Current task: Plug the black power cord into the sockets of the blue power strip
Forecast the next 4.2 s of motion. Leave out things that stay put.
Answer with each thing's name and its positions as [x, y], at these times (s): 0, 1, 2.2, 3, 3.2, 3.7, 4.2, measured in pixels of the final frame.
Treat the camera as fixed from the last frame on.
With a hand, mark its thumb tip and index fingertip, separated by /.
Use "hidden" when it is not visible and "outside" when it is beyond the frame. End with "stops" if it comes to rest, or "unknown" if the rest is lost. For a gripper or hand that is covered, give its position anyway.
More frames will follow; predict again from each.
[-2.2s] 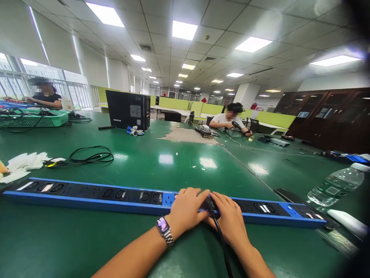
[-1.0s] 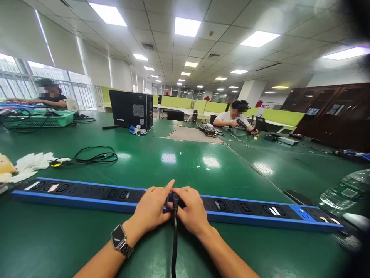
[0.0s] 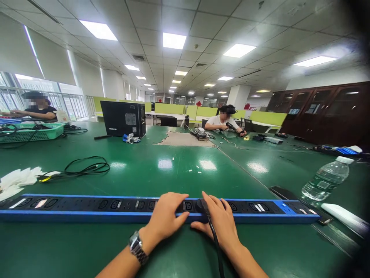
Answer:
black power cord with plug: [204, 208] [165, 206] [277, 219] [249, 208] [248, 207] stops
left hand: [186, 213]/[189, 196] [166, 214]/[169, 191] [164, 218]/[163, 187] [169, 200]/[160, 196] [169, 197]/[157, 202] [164, 197]/[157, 200] [164, 196]/[157, 200]
right hand: [195, 217]/[200, 193] [193, 215]/[201, 196] [262, 204]/[260, 203] [237, 201]/[237, 198] [236, 201]/[238, 200] [234, 203]/[234, 197] [235, 201]/[237, 204]

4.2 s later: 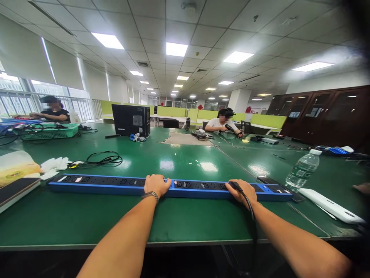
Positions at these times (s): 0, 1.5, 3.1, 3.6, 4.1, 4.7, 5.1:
black power cord with plug: [236, 187] [237, 188] [235, 188] [235, 187] [236, 189] [236, 188] [247, 182]
right hand: [226, 184]/[228, 187] [227, 184]/[228, 186] [227, 191]/[244, 182] [240, 190]/[243, 186] [239, 196]/[242, 184] [230, 190]/[233, 182] [238, 174]/[235, 175]

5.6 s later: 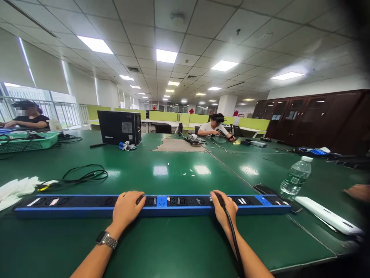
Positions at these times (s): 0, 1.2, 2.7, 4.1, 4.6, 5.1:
black power cord with plug: [221, 201] [196, 197] [162, 201] [157, 208] [163, 204] [164, 205]
left hand: [145, 197]/[145, 195] [143, 198]/[144, 195] [156, 202]/[163, 192] [155, 213]/[153, 199] [158, 212]/[155, 193] [170, 201]/[167, 195]
right hand: [212, 194]/[212, 193] [189, 195]/[188, 194] [179, 207]/[179, 199] [143, 176]/[153, 190] [179, 196]/[179, 193] [180, 198]/[179, 198]

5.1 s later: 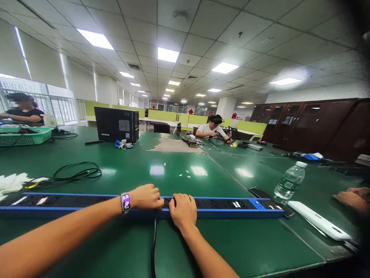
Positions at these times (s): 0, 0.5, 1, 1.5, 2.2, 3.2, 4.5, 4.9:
black power cord with plug: [156, 207] [121, 131] [91, 201] [120, 205] [119, 203] [119, 205] [130, 185] [150, 199]
left hand: [162, 202]/[160, 197] [140, 141]/[138, 130] [105, 198]/[103, 191] [128, 203]/[130, 194] [118, 207]/[126, 197] [137, 186]/[133, 197] [138, 182]/[138, 175] [156, 200]/[158, 195]

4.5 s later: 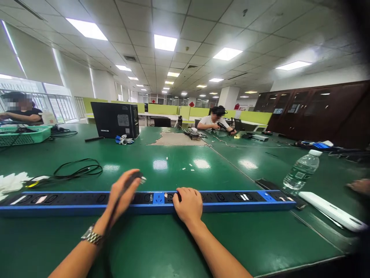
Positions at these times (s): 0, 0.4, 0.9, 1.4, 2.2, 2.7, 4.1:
black power cord with plug: [131, 181] [154, 194] [152, 193] [157, 197] [160, 204] [159, 203] [211, 197]
left hand: [139, 177]/[139, 170] [160, 195]/[161, 189] [159, 193]/[160, 189] [160, 197]/[163, 185] [155, 207]/[162, 187] [155, 206]/[162, 189] [160, 209]/[162, 187]
right hand: [177, 193]/[176, 191] [177, 193]/[176, 191] [177, 193]/[175, 190] [167, 201]/[164, 198] [164, 207]/[155, 194] [162, 206]/[156, 195] [201, 188]/[199, 190]

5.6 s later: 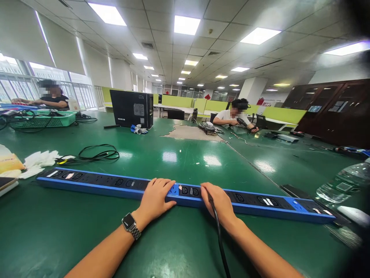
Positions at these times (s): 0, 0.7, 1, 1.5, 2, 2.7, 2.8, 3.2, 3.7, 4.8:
black power cord with plug: [210, 199] [211, 195] [210, 198] [209, 198] [212, 197] [210, 195] [210, 195] [226, 196] [244, 200] [261, 202]
right hand: [202, 189]/[199, 192] [208, 186]/[199, 190] [189, 179]/[195, 191] [192, 172]/[194, 185] [209, 198]/[205, 186] [201, 189]/[206, 192] [201, 188]/[206, 192] [209, 184]/[211, 188] [237, 181]/[230, 189] [248, 194]/[246, 192]

